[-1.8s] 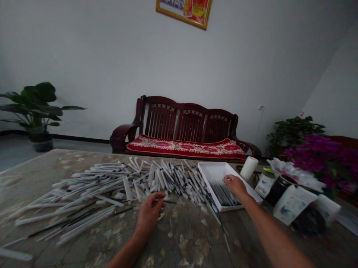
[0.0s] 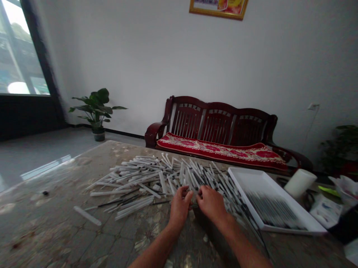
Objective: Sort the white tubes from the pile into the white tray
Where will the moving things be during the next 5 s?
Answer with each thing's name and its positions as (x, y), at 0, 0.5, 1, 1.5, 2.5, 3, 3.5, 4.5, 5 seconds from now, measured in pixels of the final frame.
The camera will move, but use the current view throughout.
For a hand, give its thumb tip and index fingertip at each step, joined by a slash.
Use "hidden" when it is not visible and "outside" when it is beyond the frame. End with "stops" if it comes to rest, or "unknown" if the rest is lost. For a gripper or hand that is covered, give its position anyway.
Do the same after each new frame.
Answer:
translucent white tube: (191, 189) (187, 192) (187, 191) (183, 191) (186, 190) (195, 195) (188, 191) (190, 192) (190, 193)
thin black pen refill: hidden (212, 197) (214, 198) (222, 192) (210, 198) hidden hidden hidden hidden
left hand: (191, 192)/(190, 189) (194, 193)/(191, 193) (193, 191)/(190, 192) (184, 187)/(184, 189) (189, 188)/(188, 191) (197, 194)/(196, 196) (190, 188)/(188, 191) (193, 191)/(191, 192) (195, 191)/(193, 193)
right hand: (198, 195)/(199, 195) (216, 197)/(216, 196) (220, 199)/(219, 202) (229, 196)/(226, 194) (219, 200)/(214, 201) (213, 197)/(209, 199) (203, 195)/(200, 198) (205, 196)/(204, 193) (206, 197)/(204, 195)

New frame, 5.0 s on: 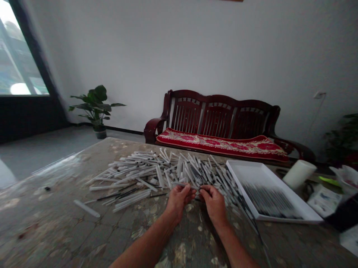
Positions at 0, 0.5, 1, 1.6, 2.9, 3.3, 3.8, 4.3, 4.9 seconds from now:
translucent white tube: (187, 186) (189, 187) (189, 189) (189, 188) (192, 204) (185, 185) (185, 184) (190, 187) (191, 187)
left hand: (191, 184)/(189, 186) (193, 185)/(190, 187) (195, 187)/(193, 190) (195, 186)/(193, 191) (199, 194)/(199, 204) (193, 184)/(191, 185) stops
right hand: (202, 189)/(200, 188) (203, 187)/(200, 191) (205, 189)/(203, 199) (203, 191)/(202, 198) (207, 190)/(202, 189) (226, 197)/(225, 197) (222, 193)/(221, 192) (211, 196)/(205, 194) (207, 195)/(204, 194)

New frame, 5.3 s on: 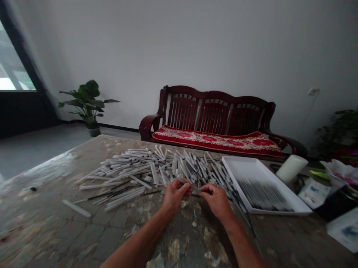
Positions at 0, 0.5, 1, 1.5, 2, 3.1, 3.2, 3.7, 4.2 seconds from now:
translucent white tube: (188, 185) (189, 182) (201, 190) (264, 190) hidden hidden hidden hidden hidden
translucent white tube: hidden hidden hidden hidden hidden hidden (190, 170) (187, 178) (187, 188)
left hand: (192, 183)/(189, 184) (189, 184)/(188, 181) (195, 194)/(196, 185) (187, 185)/(185, 180) (187, 188)/(187, 185) (184, 185)/(186, 182) (184, 180)/(183, 177) (191, 185)/(192, 179) (188, 186)/(190, 181)
right hand: (201, 192)/(200, 192) (197, 190)/(195, 187) (209, 181)/(206, 183) (261, 184)/(262, 186) (236, 180)/(231, 177) (196, 171)/(196, 170) (194, 175)/(193, 174) (199, 182)/(195, 180) (205, 187)/(202, 178)

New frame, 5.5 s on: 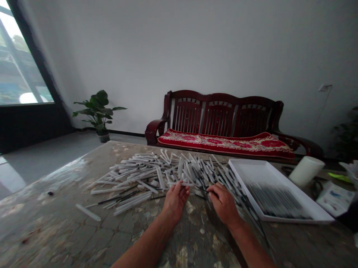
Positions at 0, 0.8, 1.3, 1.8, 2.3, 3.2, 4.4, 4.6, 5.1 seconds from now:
translucent white tube: (182, 184) (193, 189) (183, 184) (184, 185) (188, 185) (191, 187) (193, 190) stops
left hand: (180, 182)/(181, 183) (193, 186)/(191, 189) (188, 183)/(187, 186) (187, 185)/(187, 186) (190, 185)/(189, 185) (193, 185)/(191, 186) (196, 189)/(194, 190) stops
right hand: (211, 193)/(207, 194) (210, 195)/(202, 188) (226, 182)/(222, 179) (217, 195)/(212, 194) (208, 187)/(208, 184) (205, 190)/(203, 189) (208, 188)/(206, 200) (205, 190)/(203, 196) (207, 188)/(206, 201)

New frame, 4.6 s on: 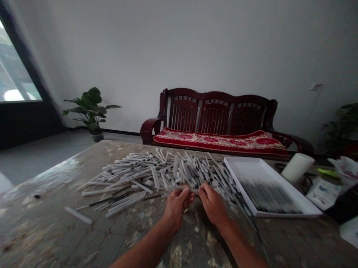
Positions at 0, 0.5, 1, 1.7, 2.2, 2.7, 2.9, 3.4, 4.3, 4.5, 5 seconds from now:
translucent white tube: (187, 189) (187, 189) (190, 188) (182, 186) (180, 183) (179, 182) (181, 184) (184, 185) (191, 184) (194, 184) (217, 182)
left hand: (190, 187)/(188, 190) (190, 188)/(188, 190) (195, 191)/(193, 189) (190, 185)/(189, 187) (185, 184)/(184, 185) (184, 183)/(183, 185) (184, 183)/(182, 183) (185, 183)/(183, 184) (193, 186)/(192, 185) (187, 184)/(184, 184) (195, 194)/(192, 192)
right hand: (200, 188)/(198, 194) (202, 187)/(201, 199) (206, 184)/(204, 194) (224, 188)/(222, 189) (220, 196)/(216, 191) (212, 183)/(214, 182) (204, 185)/(205, 182) (202, 185)/(204, 185) (203, 187)/(203, 185) (204, 183)/(206, 184) (221, 173)/(219, 177)

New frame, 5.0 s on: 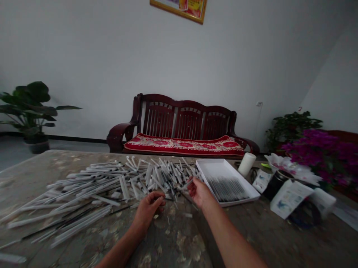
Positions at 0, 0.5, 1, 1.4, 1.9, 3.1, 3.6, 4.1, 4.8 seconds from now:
translucent white tube: (187, 184) (233, 185) hidden hidden hidden hidden hidden hidden hidden
translucent white tube: hidden hidden hidden hidden (161, 181) (147, 189) (148, 190) (150, 191) (160, 198)
thin black pen refill: hidden hidden hidden hidden hidden (171, 183) (172, 187) (170, 193) hidden
left hand: (167, 198)/(163, 197) (164, 196)/(161, 196) (161, 195)/(160, 195) (156, 197)/(160, 195) (154, 196)/(159, 193) (153, 187)/(153, 191) (150, 186)/(151, 190) (150, 188)/(150, 191) (164, 194)/(162, 199)
right hand: (191, 175)/(190, 179) (229, 181)/(233, 186) (231, 182)/(228, 180) (182, 188)/(179, 187) (167, 186)/(166, 184) (174, 187)/(175, 188) (176, 188)/(175, 190) (173, 194)/(170, 196) (184, 181)/(178, 178)

